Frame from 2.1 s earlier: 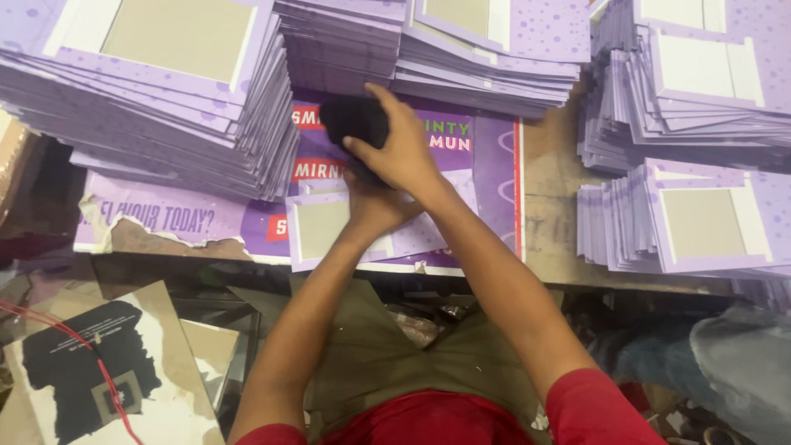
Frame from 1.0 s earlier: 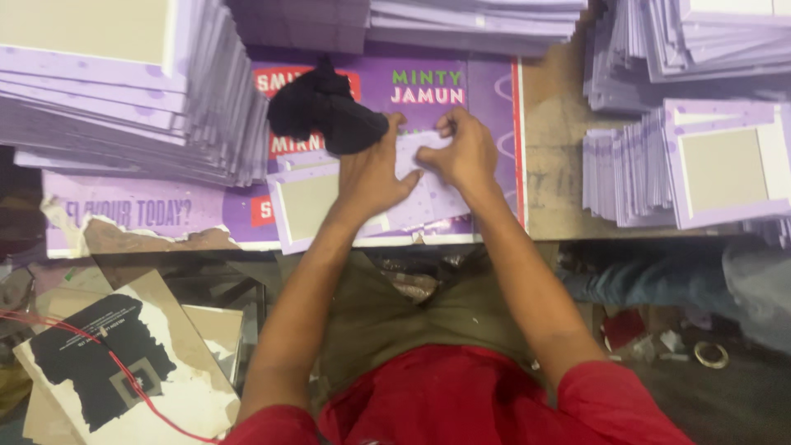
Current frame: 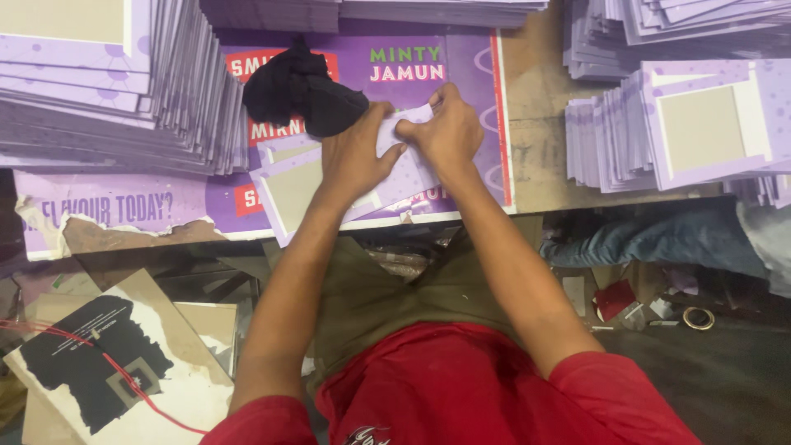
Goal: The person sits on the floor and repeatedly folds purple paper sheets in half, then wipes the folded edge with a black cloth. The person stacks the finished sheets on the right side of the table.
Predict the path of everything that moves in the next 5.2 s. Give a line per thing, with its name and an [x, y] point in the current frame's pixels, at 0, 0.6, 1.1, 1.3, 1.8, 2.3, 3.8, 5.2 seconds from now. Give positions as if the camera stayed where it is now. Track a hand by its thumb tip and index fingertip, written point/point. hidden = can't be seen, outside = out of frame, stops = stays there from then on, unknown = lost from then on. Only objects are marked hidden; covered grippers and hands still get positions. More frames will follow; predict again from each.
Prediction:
purple dotted paper sheet: [351, 174] [351, 181] [351, 181] [354, 177] [368, 178] [383, 170] [374, 162] [380, 168]
left hand: [404, 148]/[389, 114] [402, 149]/[376, 117] [406, 159]/[383, 120] [404, 135]/[384, 127] [402, 133]/[379, 111] [391, 162]/[378, 123] [379, 111]/[367, 114] [388, 133]/[358, 108]
right hand: [401, 128]/[434, 107] [419, 181]/[449, 147] [422, 179]/[438, 167] [422, 180]/[434, 167] [425, 176]/[437, 164] [447, 162]/[451, 142] [440, 157]/[444, 141] [440, 159]/[442, 143]

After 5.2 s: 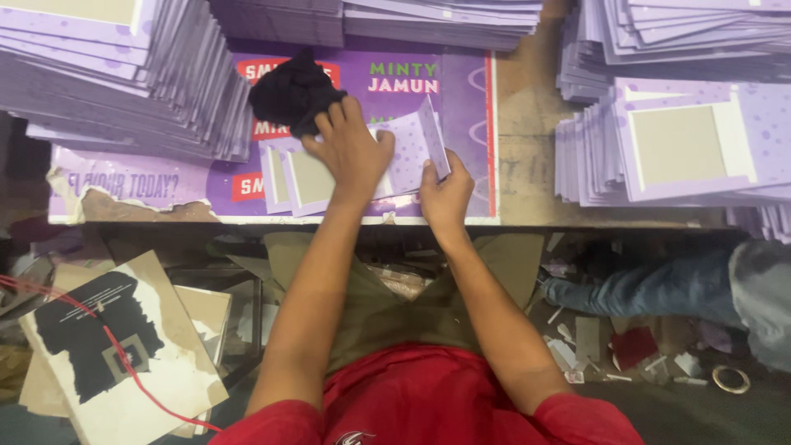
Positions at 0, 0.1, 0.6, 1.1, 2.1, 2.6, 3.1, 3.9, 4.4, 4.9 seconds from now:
black cloth: [294, 94] [294, 94] [294, 94] [294, 94] [394, 122] [286, 174] [316, 148] [430, 92] [438, 64] [502, 159]
purple dotted paper sheet: [365, 159] [381, 156] outside outside outside outside stops
purple dotted paper sheet: [349, 167] [349, 167] [349, 167] [349, 167] [346, 183] [293, 198] [351, 147] [389, 121] [384, 120] [337, 121]
left hand: [382, 137]/[357, 112] [379, 121]/[356, 106] [351, 124]/[346, 123] [352, 128]/[347, 127] [423, 168]/[415, 133] [334, 207]/[311, 179] [291, 140]/[315, 123] [397, 184]/[358, 144] [380, 186]/[343, 120] [357, 182]/[358, 182]
right hand: [428, 164]/[432, 150] [446, 162]/[453, 147] outside outside/[537, 0] [418, 194]/[430, 148] [386, 180]/[392, 126] [359, 181]/[367, 103] [441, 106]/[450, 53] [446, 80]/[454, 34] [468, 177]/[511, 130]

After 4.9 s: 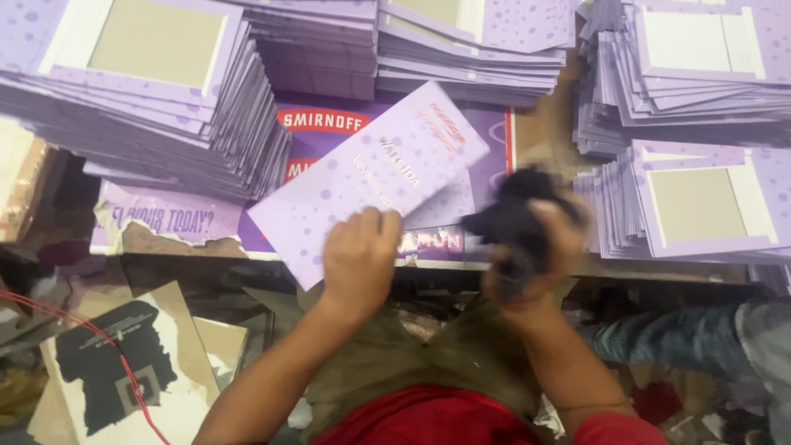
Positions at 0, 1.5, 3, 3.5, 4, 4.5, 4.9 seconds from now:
black cloth: [522, 225] [419, 181] [419, 181] [419, 181] [419, 181] [358, 145] [318, 130]
purple dotted paper sheet: [368, 183] [377, 212] [366, 236] [364, 253] [334, 243] [344, 272] [342, 237]
left hand: [379, 233]/[380, 233] [355, 201]/[363, 176] [405, 207]/[388, 212] [415, 257]/[395, 215] [371, 228]/[362, 219] [322, 252]/[318, 246] [368, 192]/[359, 185]
right hand: [489, 237]/[529, 198] [444, 191]/[450, 167] [439, 237]/[439, 219] [434, 262]/[434, 244] [438, 222]/[430, 204] [367, 156]/[370, 117] [407, 211]/[403, 184]

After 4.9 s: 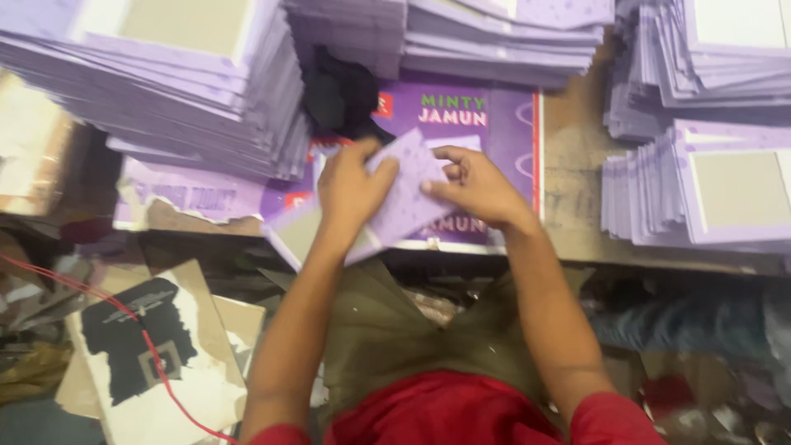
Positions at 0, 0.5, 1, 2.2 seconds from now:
purple dotted paper sheet: [361, 208] [368, 192] [372, 186] [378, 188]
left hand: [390, 162]/[381, 155] [397, 167]/[408, 159] [408, 167]/[410, 155] [424, 204]/[429, 191]
right hand: [428, 183]/[424, 156] [431, 179]/[436, 177] [431, 181]/[447, 168] [433, 183]/[449, 175]

